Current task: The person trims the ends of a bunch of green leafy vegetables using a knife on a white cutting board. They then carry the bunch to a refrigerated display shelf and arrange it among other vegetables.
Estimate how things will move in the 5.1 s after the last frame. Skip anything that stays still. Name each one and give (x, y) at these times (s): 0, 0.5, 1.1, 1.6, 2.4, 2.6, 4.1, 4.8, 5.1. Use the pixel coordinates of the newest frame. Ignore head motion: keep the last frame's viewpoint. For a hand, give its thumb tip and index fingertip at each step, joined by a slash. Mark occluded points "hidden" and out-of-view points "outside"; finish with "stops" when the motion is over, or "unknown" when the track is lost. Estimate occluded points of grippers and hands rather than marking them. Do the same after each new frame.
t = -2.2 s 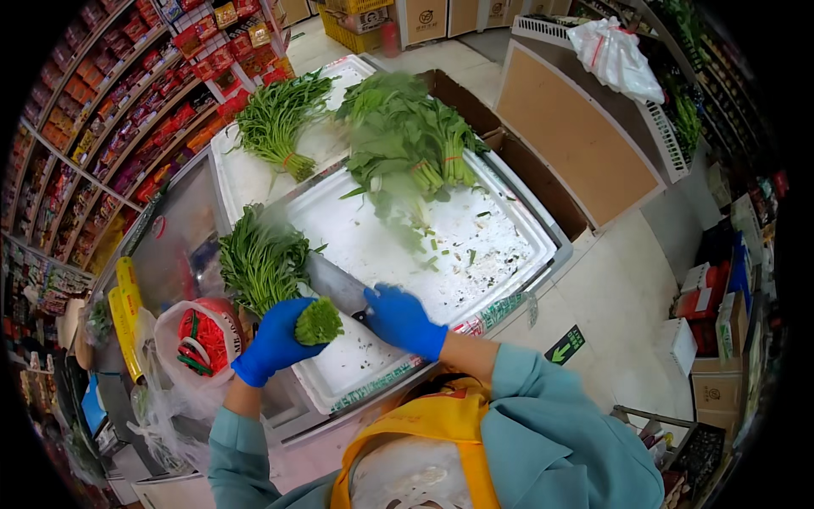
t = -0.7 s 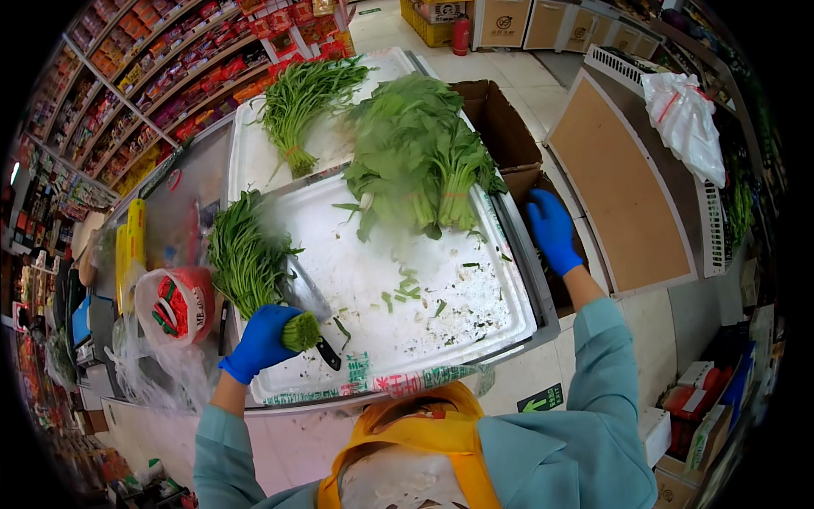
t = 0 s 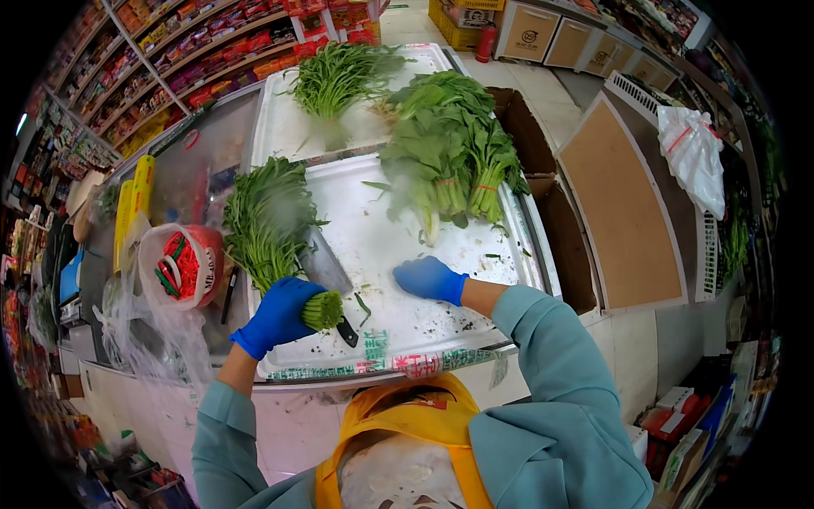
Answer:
bunch of water spinach with red band: (276, 235) (279, 232) (271, 235) (265, 239) (288, 227) (290, 225) (289, 229) (282, 233) (275, 237)
cut green stem trimmings: (402, 276) (562, 232) hidden hidden hidden hidden hidden hidden hidden
right hand: (405, 280)/(403, 275) (563, 220)/(564, 224) (418, 295)/(416, 293) (367, 301)/(366, 290) (555, 233)/(561, 223) (502, 234)/(503, 227) (557, 234)/(553, 222) (539, 236)/(543, 235) (409, 234)/(407, 234)

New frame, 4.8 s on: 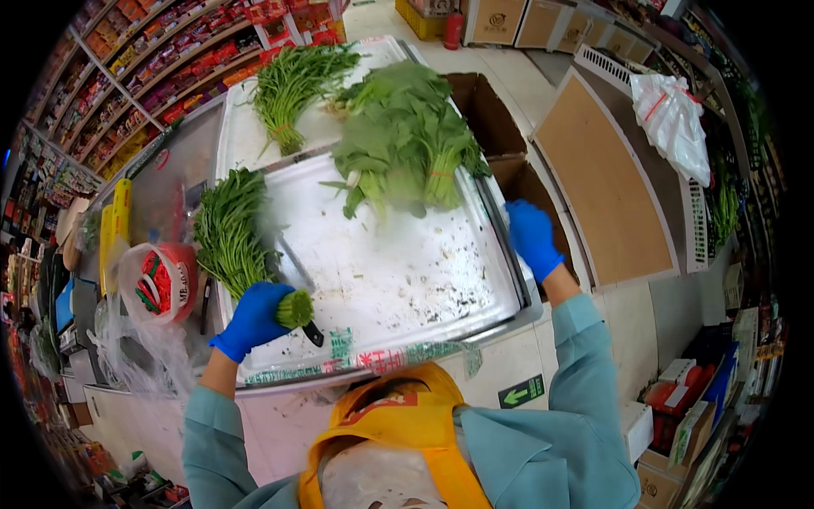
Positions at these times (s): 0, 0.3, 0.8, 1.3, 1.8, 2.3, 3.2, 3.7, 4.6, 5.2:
bunch of water spinach with red band: (240, 242) (235, 246) (231, 246) (236, 249) (235, 249) (232, 233) (273, 193) (589, 171) (599, 197) (590, 191)
left hand: (296, 322)/(293, 299) (297, 324)/(295, 301) (294, 330)/(294, 308) (297, 333)/(299, 310) (298, 329)/(299, 307) (282, 298)/(298, 282) (296, 263)/(313, 227) (557, 239)/(551, 202) (591, 241)/(580, 219) (576, 233)/(566, 215)
right hand: (504, 218)/(508, 216) (370, 229)/(367, 230) (514, 189)/(512, 186) (341, 211)/(338, 207) (529, 214)/(527, 202) (330, 269)/(325, 276) (310, 302)/(316, 265) (614, 179)/(615, 165) (601, 231)/(589, 217) (593, 229)/(594, 219)

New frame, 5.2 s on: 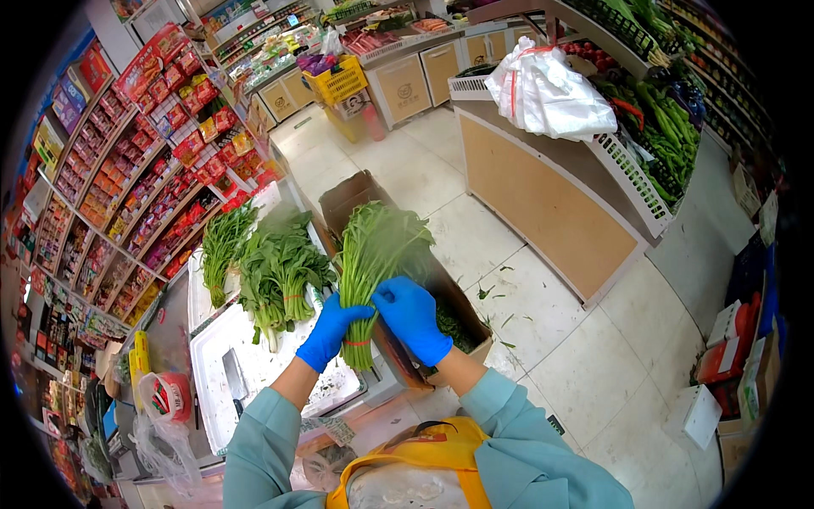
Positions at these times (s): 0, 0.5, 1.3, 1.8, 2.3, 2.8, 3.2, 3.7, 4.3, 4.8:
bunch of water spinach with red band: (370, 265) (364, 270) (365, 277) (364, 286) (367, 281) (372, 282) (373, 282) (373, 293) (365, 293) (384, 271)
left hand: (368, 309)/(369, 294) (360, 300)/(359, 286) (369, 312)/(366, 293) (368, 324)/(364, 298) (379, 324)/(368, 294) (383, 326)/(371, 291) (386, 330)/(373, 293) (375, 331)/(365, 298) (374, 334)/(363, 297) (380, 336)/(368, 296)
right hand: (377, 299)/(381, 288) (398, 290)/(392, 293) (375, 299)/(379, 296) (400, 288)/(397, 293) (379, 299)/(382, 293) (389, 289)/(386, 294) (378, 291)/(382, 283) (414, 266)/(416, 269) (377, 292)/(381, 288) (366, 301)/(369, 287)

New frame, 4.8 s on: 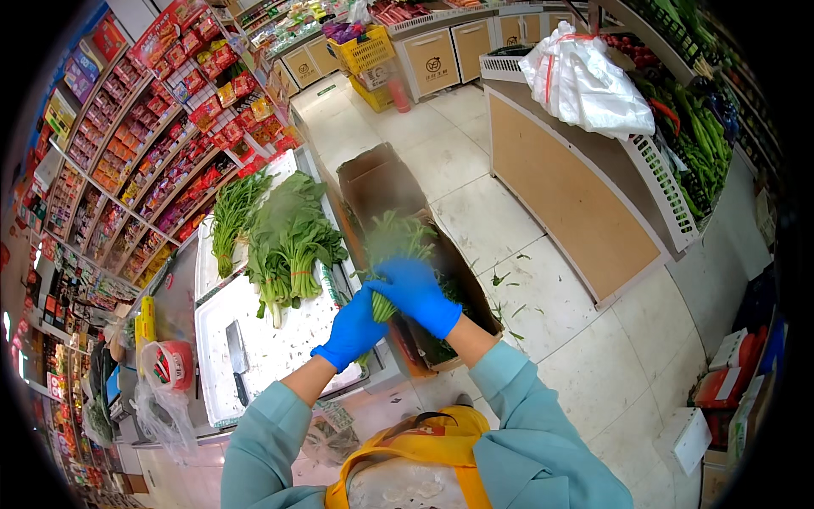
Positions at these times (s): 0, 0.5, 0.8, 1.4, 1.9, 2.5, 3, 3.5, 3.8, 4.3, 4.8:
bunch of water spinach with red band: (394, 257) (379, 270) (386, 255) (388, 275) (373, 272) (425, 259) (452, 301) (414, 298) (405, 304) (403, 302) (398, 300)
left hand: (385, 325)/(376, 282) (366, 323)/(351, 275) (365, 323)/(359, 272) (360, 331)/(360, 283) (365, 313)/(364, 291) (417, 334)/(426, 327) (428, 360)/(457, 352) (410, 352)/(434, 345) (404, 346)/(429, 339) (417, 362)/(433, 350) (412, 357)/(425, 351)
right hand: (372, 289)/(378, 273) (438, 280)/(439, 268) (376, 287)/(380, 273) (401, 264)/(406, 259) (414, 291)/(401, 301) (425, 278)/(427, 275) (467, 314)/(435, 317) (421, 336)/(422, 326) (430, 298)/(433, 298) (424, 278)/(424, 284) (407, 332)/(411, 323)

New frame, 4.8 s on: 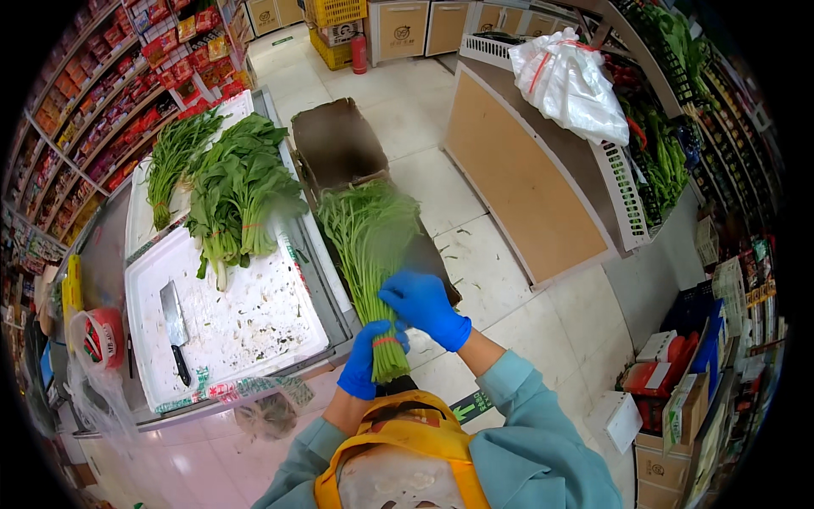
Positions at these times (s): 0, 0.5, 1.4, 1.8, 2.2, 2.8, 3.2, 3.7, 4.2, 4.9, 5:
bunch of water spinach with red band: (373, 261) (361, 253) (364, 234) (387, 265) (439, 282) (658, 374) (669, 390) (718, 301) (726, 250) (721, 206) (718, 202)
left hand: (386, 325)/(396, 317) (371, 337)/(388, 311) (394, 340)/(389, 318) (400, 333)/(390, 308) (469, 362)/(456, 320) (617, 424)/(630, 406) (648, 385)/(658, 368) (717, 308)/(717, 306) (718, 246)/(719, 242) (715, 215)/(713, 212) (712, 210)/(709, 207)
right hand: (384, 297)/(388, 287) (410, 270)/(415, 250) (408, 273)/(401, 261) (395, 293)/(384, 280) (463, 324)/(457, 312) (637, 412)/(628, 387) (663, 386)/(661, 376) (711, 321)/(712, 316) (721, 255)/(722, 254) (722, 212)/(720, 209) (720, 204)/(718, 201)

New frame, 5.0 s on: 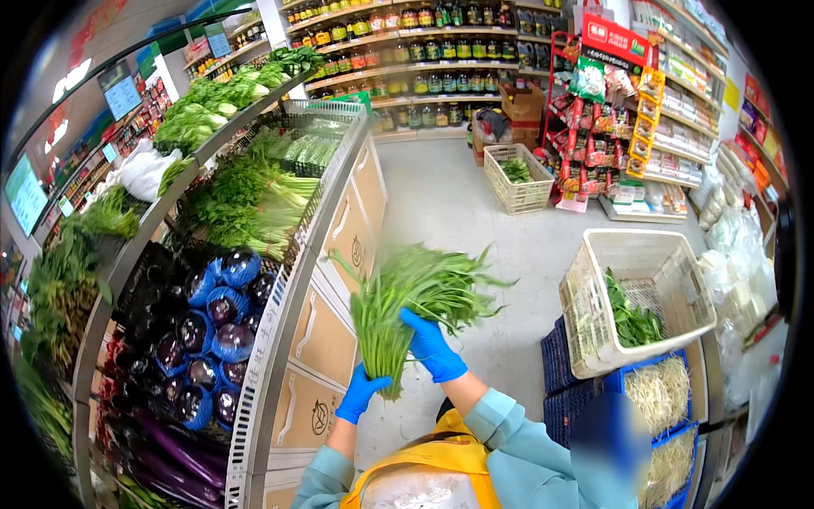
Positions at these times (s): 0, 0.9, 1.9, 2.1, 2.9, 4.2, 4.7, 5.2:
bunch of water spinach with red band: (401, 305) (357, 208) (389, 192) (398, 192) (397, 202) (412, 186) (408, 183) (388, 188)
left hand: (389, 380)/(387, 360) (345, 247)/(352, 242) (362, 237)/(372, 245) (397, 219)/(391, 221) (367, 241)/(385, 247) (410, 249)/(391, 232) (414, 241)/(393, 223) (409, 248)/(386, 236)
right hand: (403, 319)/(400, 305) (353, 241)/(361, 219) (381, 223)/(383, 221) (383, 218)/(385, 219) (389, 210)/(379, 216) (401, 196)/(404, 197) (400, 201)/(403, 199) (386, 218)/(390, 212)

